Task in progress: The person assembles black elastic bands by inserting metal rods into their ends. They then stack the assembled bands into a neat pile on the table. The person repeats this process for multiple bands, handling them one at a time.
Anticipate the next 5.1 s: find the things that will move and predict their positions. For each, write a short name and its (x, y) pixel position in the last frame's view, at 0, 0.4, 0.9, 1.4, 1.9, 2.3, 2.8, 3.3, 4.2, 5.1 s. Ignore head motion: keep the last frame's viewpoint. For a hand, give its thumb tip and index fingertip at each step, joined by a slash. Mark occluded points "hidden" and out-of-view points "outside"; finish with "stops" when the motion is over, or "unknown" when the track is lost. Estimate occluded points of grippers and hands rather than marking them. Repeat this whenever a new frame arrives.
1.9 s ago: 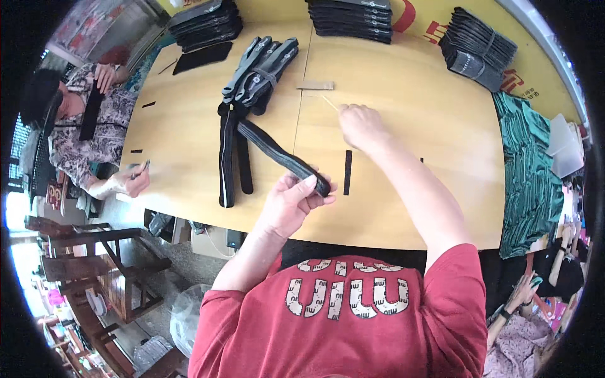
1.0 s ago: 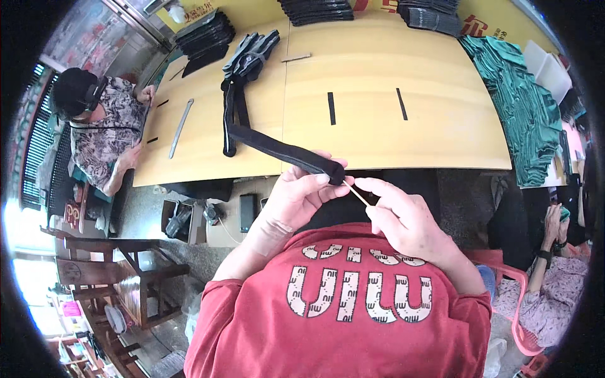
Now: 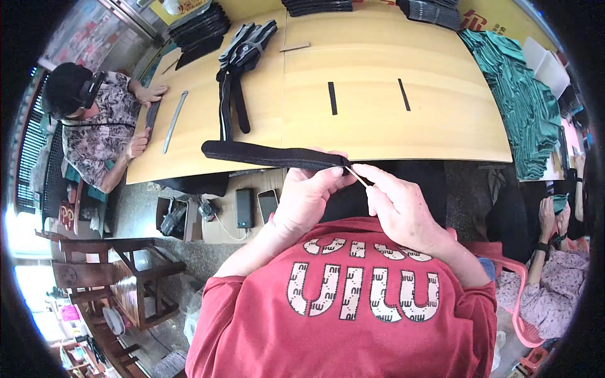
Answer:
stack of black bands: (279, 156) (281, 166) (295, 148) (280, 159) (277, 170) (307, 143) (356, 130) (414, 127) (261, 56) (306, 92)
thin wooden stick: (372, 192) (381, 197) (378, 197) (379, 192) (385, 193) (408, 185) (395, 196) (418, 160) (482, 59) (456, 109)
gray and black band: hidden hidden hidden hidden hidden hidden hidden (396, 164) (468, 26) (450, 51)
left hand: (340, 169)/(335, 153) (354, 184)/(348, 164) (345, 170)/(350, 154) (348, 172)/(342, 154) (361, 190)/(343, 158) (339, 183)/(342, 159) (367, 206)/(379, 192) (397, 172)/(380, 157) (254, 75)/(270, 85) (322, 105)/(332, 104)
right hand: (372, 194)/(361, 169) (369, 190)/(361, 163) (376, 197)/(362, 174) (374, 191)/(363, 167) (375, 190)/(364, 178) (395, 190)/(382, 176) (387, 199)/(391, 196) (402, 173)/(403, 164) (473, 35)/(465, 31) (431, 76)/(429, 92)

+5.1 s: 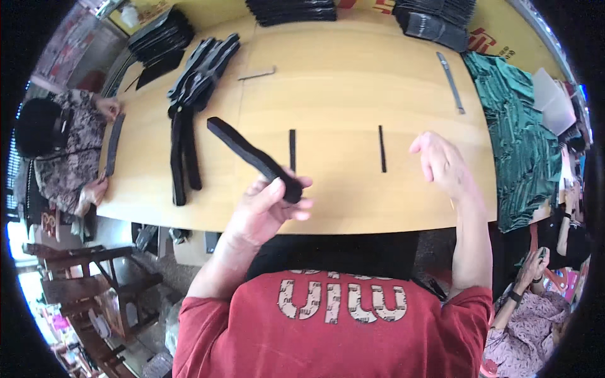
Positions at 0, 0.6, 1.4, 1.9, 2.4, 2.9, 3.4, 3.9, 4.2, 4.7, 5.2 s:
stack of black bands: (256, 159) (238, 218) (222, 228) (214, 248) (210, 249) (229, 227) (267, 222) (361, 244) (360, 246) (281, 312) (253, 273)
thin wooden stick: (444, 184) (317, 264) (318, 279) (317, 280) (311, 279) (334, 280) (324, 295) (365, 301) (400, 311) (447, 320) (500, 290)
gray and black band: hidden hidden hidden hidden hidden hidden hidden hidden hidden (375, 320) (486, 257)
left hand: (274, 181)/(289, 170) (271, 238)/(284, 220) (275, 248)/(275, 228) (279, 250)/(272, 230) (285, 259)/(277, 235) (284, 278)/(287, 252) (294, 291)/(310, 267) (304, 302)/(312, 283) (334, 294)/(322, 277) (231, 326)/(229, 315) (217, 295)/(215, 300)
right hand: (422, 138)/(416, 152) (308, 259)/(293, 240) (304, 265)/(289, 241) (300, 264)/(288, 241) (294, 263)/(286, 247) (306, 273)/(298, 273) (300, 301)/(315, 292) (347, 310)/(360, 299) (325, 313)/(334, 292) (418, 327)/(434, 323) (491, 271)/(484, 271)

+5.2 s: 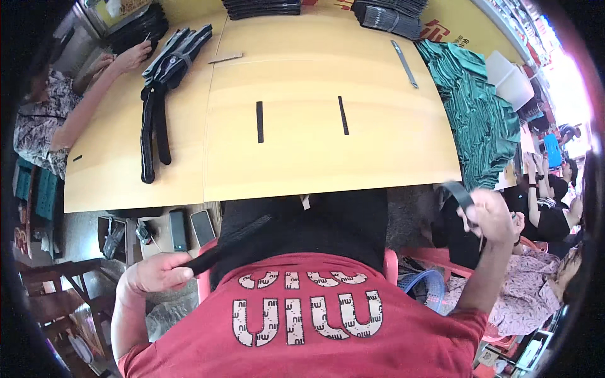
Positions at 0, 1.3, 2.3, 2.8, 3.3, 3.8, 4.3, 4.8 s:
stack of black bands: (227, 246) (253, 124) (228, 152) (216, 187) (207, 193) (206, 202) (200, 194) (221, 197)
thin wooden stick: (483, 227) (419, 87) (355, 224) (309, 262) (306, 254) (310, 256) (311, 255) (317, 252)
gray and black band: (460, 194) (395, 57) (387, 60) stops
left hand: (190, 271)/(189, 281) (256, 177)/(272, 166) (265, 191)/(267, 178) (232, 202)/(250, 198) (253, 220)/(260, 195) (264, 225)/(262, 195) (278, 224)/(271, 201) (272, 229)/(278, 202)
right hand: (469, 210)/(462, 214) (394, 79)/(405, 68) (349, 188)/(331, 197) (290, 239)/(273, 212) (284, 231)/(274, 213) (290, 233)/(280, 211) (287, 233)/(282, 216) (296, 228)/(286, 222)

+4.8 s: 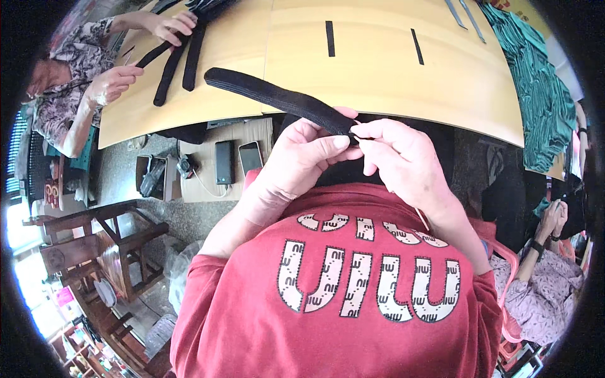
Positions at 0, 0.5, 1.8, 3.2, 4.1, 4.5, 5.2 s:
stack of black bands: (285, 99) (278, 105) (267, 183) (352, 73) (441, 92) outside (289, 4)
thin wooden stick: (392, 175) (388, 168) (384, 169) (400, 184) (443, 123) hidden hidden
gray and black band: hidden hidden hidden (366, 176) (429, 147) (477, 43) outside
left hand: (344, 140)/(351, 113) (341, 137)/(347, 111) (346, 145)/(343, 121) (358, 179)/(378, 167) (398, 125)/(390, 112) (176, 4)/(205, 8) (296, 31)/(312, 32)
right hand: (371, 143)/(359, 136) (375, 150)/(361, 125) (372, 159)/(362, 127) (381, 183)/(392, 181) (429, 123)/(432, 125) (476, 50)/(475, 53) (433, 4)/outside

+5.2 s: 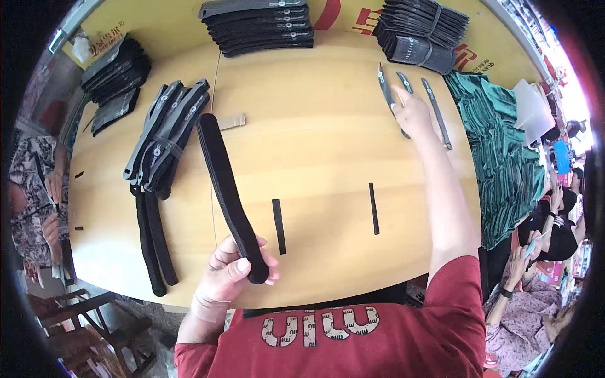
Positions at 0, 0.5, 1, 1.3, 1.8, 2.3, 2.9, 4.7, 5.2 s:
stack of black bands: (228, 198) (230, 199) (236, 282) (232, 312) (227, 320) (207, 346) (223, 362) (229, 335) (224, 340)
thin wooden stick: hidden hidden (363, 314) (327, 355) (323, 349) (313, 355) (313, 355) (320, 358) (323, 358)
left hand: (244, 260)/(259, 237) (247, 264)/(262, 235) (258, 303)/(275, 280) (260, 325)/(272, 307) (281, 344)/(277, 314) (278, 344)/(264, 328) (279, 337)/(260, 330) (273, 339)/(270, 322) (279, 341)/(265, 323)
right hand: (395, 104)/(395, 88) (406, 99)/(407, 85) (348, 302)/(337, 289) (318, 350)/(301, 338) (312, 345)/(294, 330) (307, 353)/(287, 337) (305, 352)/(286, 336) (308, 353)/(291, 334) (308, 351)/(292, 333)

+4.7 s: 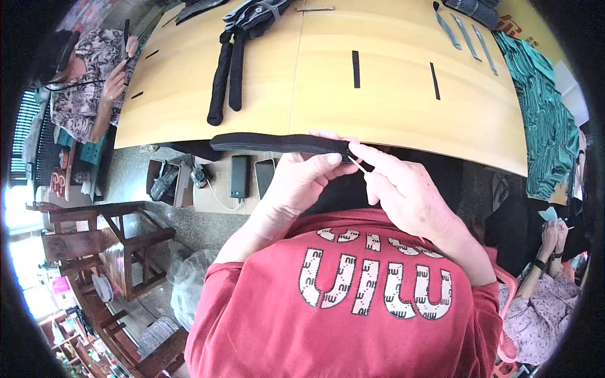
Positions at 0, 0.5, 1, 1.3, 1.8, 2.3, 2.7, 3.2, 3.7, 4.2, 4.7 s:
stack of black bands: (284, 144) (275, 148) (271, 155) (270, 158) (269, 178) (265, 161) (284, 200) (258, 169) (307, 131) (373, 130) (419, 158)
thin wooden stick: (384, 194) (387, 195) (386, 194) (386, 193) (385, 192) (384, 197) (381, 190) (394, 199) (404, 195) (395, 217) hidden
gray and black band: hidden hidden hidden hidden hidden hidden hidden hidden hidden (366, 214) (395, 196)
left hand: (334, 156)/(336, 136) (341, 159)/(331, 132) (343, 160)/(332, 135) (345, 159)/(331, 135) (347, 161)/(335, 139) (341, 159)/(330, 137) (349, 162)/(335, 143) (346, 183)/(348, 156) (342, 173)/(346, 147) (362, 221)/(384, 197) (385, 201)/(372, 187)

